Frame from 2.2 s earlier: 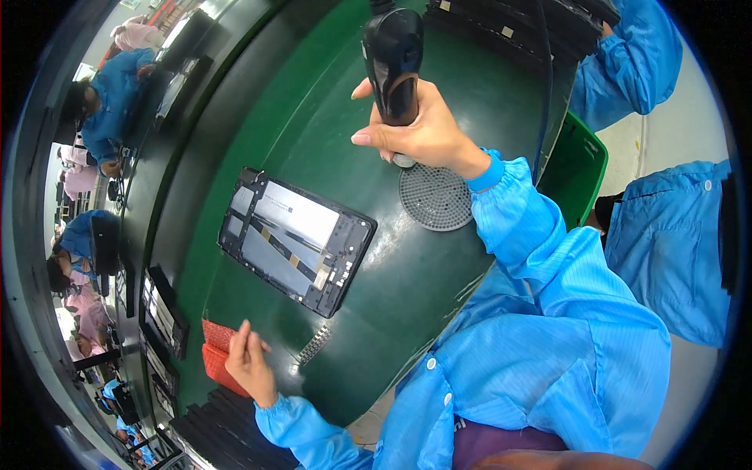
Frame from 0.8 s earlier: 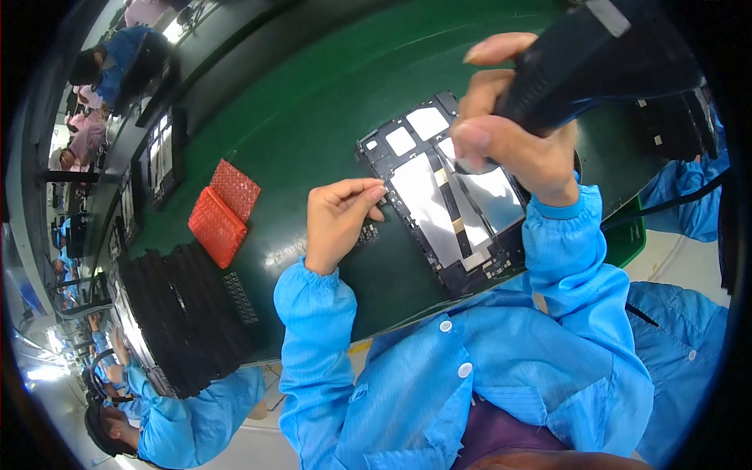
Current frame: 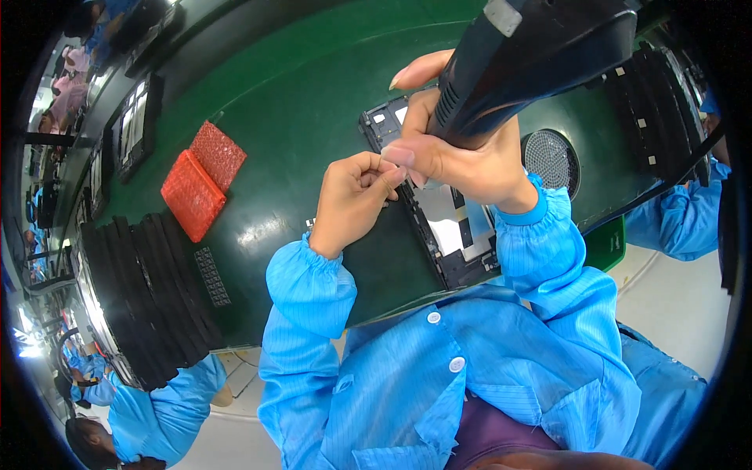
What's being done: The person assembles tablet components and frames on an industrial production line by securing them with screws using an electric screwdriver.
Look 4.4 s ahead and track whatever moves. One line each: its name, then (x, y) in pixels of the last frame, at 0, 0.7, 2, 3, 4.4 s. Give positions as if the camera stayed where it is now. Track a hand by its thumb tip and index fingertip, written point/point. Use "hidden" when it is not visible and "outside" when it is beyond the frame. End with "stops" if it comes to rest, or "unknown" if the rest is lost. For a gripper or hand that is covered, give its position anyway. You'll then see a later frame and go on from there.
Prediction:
black electric screwdriver: (517, 65) (443, 59) (642, 120) (609, 111) (419, 46)
strip of shiny metal clips: hidden hidden (331, 220) (315, 211) hidden
left hand: (400, 173)/(398, 177) (398, 167)/(387, 167) (304, 244)/(293, 225) (292, 240)/(282, 239) (319, 182)/(321, 177)
right hand: (389, 151)/(395, 74) (360, 140)/(364, 86) (582, 116)/(595, 88) (554, 132)/(565, 103) (341, 135)/(350, 86)

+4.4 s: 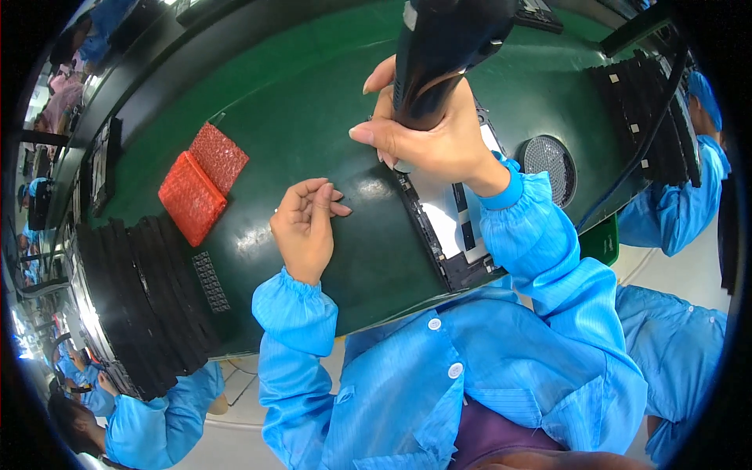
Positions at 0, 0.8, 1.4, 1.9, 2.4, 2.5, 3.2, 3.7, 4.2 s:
black electric screwdriver: (441, 53) (447, 84) (592, 71) (497, 122) (533, 91) (573, 83) (613, 115) (603, 107) (546, 70)
open tablet assembly: (452, 211) (452, 211) (404, 90) (223, 50) stops
open tablet assembly: hidden hidden outside outside outside (464, 12) (447, 188) stops
left hand: (328, 186)/(329, 181) (324, 201)/(330, 189) (413, 185)/(410, 151) (480, 43)/(467, 14) (422, 16)/outside (417, 67)/(431, 34) (409, 233)/(408, 209) (355, 219)/(350, 214) (391, 164)/(386, 162)
right hand: (361, 136)/(371, 88) (357, 159)/(372, 126) (586, 104)/(519, 50) (512, 164)/(479, 130) (559, 118)/(512, 104) (588, 104)/(544, 87) (631, 134)/(586, 98) (616, 125)/(579, 105) (607, 88)/(469, 38)

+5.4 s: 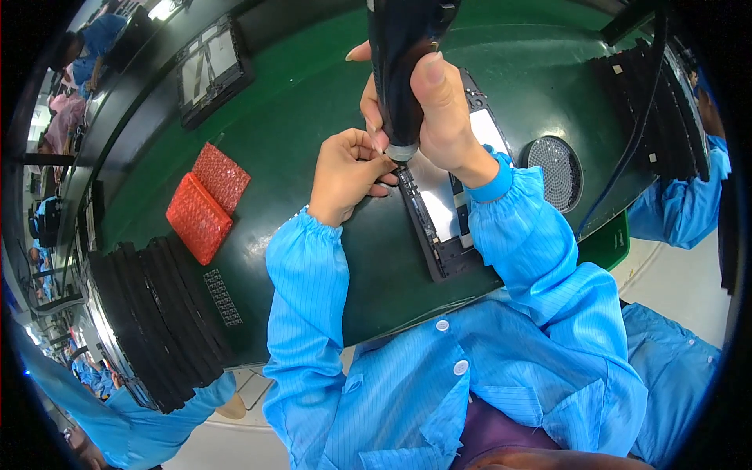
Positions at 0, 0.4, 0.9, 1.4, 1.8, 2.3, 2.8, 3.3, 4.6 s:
black electric screwdriver: (402, 59) (412, 70) (630, 105) (626, 125) (617, 117) (613, 114) (375, 40) (373, 51) (602, 76)
open tablet assembly: (447, 194) (447, 194) (447, 194) (447, 194) (447, 194) (447, 194) (447, 194) (447, 194) (347, 47)
strip of shiny metal clips: (302, 217) (302, 217) (285, 224) (292, 221) (302, 220) (289, 212) stops
left hand: (392, 159)/(384, 151) (317, 170)/(315, 164) (278, 247)/(266, 236) (282, 245)/(271, 243) (300, 240)/(298, 221) (310, 242)/(307, 236) (314, 191)/(308, 184) (309, 187)/(306, 181) (364, 123)/(352, 100)
right hand: (445, 62)/(356, 63) (444, 107)/(352, 83) (660, 135)/(583, 62) (644, 157)/(583, 94) (631, 147)/(580, 104) (630, 146)/(576, 99) (422, 15)/(329, 44) (402, 27)/(327, 45) (640, 123)/(518, 38)

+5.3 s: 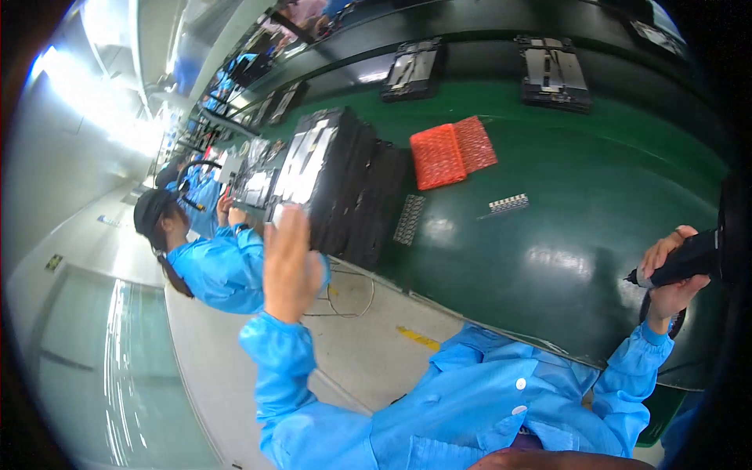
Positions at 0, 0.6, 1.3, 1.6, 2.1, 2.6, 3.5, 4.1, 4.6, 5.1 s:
black electric screwdriver: (687, 258) (673, 253) (720, 272) hidden hidden hidden (713, 240) (704, 228) (658, 191) (627, 185)
open tablet assembly: (308, 159) (313, 159) (511, 143) (568, 252) (586, 219) (598, 247) stops
left hand: (318, 256)/(309, 210) (274, 228)/(278, 200) (449, 133)/(442, 115) (529, 218)/(539, 211) (596, 166)/(597, 152) (638, 276)/(644, 265) (622, 266)/(623, 258) (551, 224)/(552, 214) (569, 241)/(566, 239) (571, 239)/(563, 235)
right hand: (704, 287)/(681, 220) (694, 277)/(665, 206) unknown

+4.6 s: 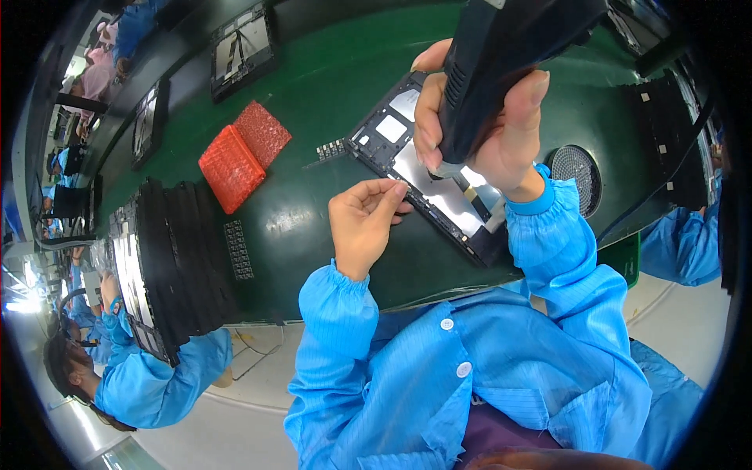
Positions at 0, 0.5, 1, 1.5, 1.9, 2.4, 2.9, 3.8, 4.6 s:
black electric screwdriver: (493, 65) (430, 84) (408, 87) (428, 110) (422, 107) (404, 123) (626, 89) (604, 106) (568, 93)
open tablet assembly: (435, 170) (435, 170) (435, 170) (435, 170) (435, 170) (435, 170) (409, 179) (422, 186) (422, 186)
strip of shiny metal clips: (331, 149) (331, 149) (331, 149) (331, 149) (344, 152) (305, 178) (260, 194) stops
left hand: (403, 187)/(400, 184) (406, 181)/(395, 181) (406, 173)/(391, 176) (379, 171)/(369, 164) (338, 165)/(326, 155) (294, 188)/(288, 183) (317, 125)/(315, 122) (513, 388)/(518, 381) (392, 252)/(378, 224)
right hand: (560, 91)/(409, 60) (490, 104)/(369, 92) (453, 114)/(360, 103) (442, 158)/(367, 134) (461, 122)/(376, 108) (428, 153)/(358, 126) (643, 121)/(556, 62) (623, 126)/(570, 82) (618, 129)/(484, 42)

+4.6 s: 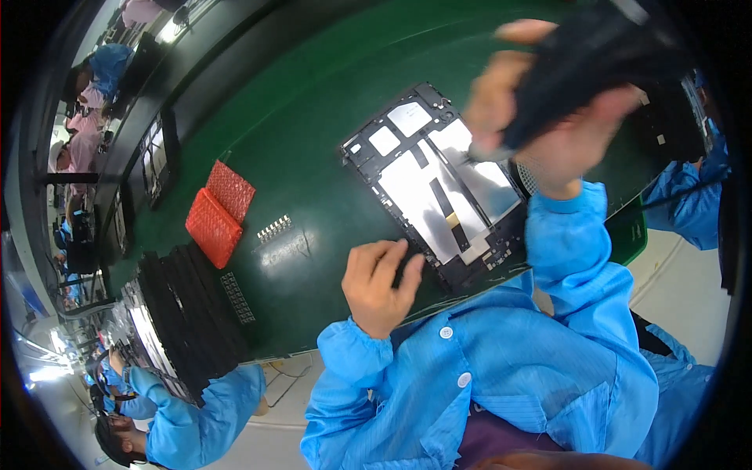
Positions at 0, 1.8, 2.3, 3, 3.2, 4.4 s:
black electric screwdriver: (582, 76) (457, 86) (436, 21) stops
open tablet assembly: (437, 188) (271, 48) (175, 91) stops
stack of black tablet assemblies: (182, 320) (182, 320) (182, 320) (188, 322) (188, 324) (194, 308)
left hand: (423, 263)/(404, 240) (293, 99)/(281, 83) (219, 441)/(218, 424) (224, 397)/(230, 366) (212, 398)/(220, 366) (223, 431)/(205, 419)
right hand: (635, 106)/(481, 33) (462, 112)/(426, 77) (313, 269)/(284, 193) (146, 257)/(170, 266) (152, 265)/(178, 273) (228, 344)/(234, 300)

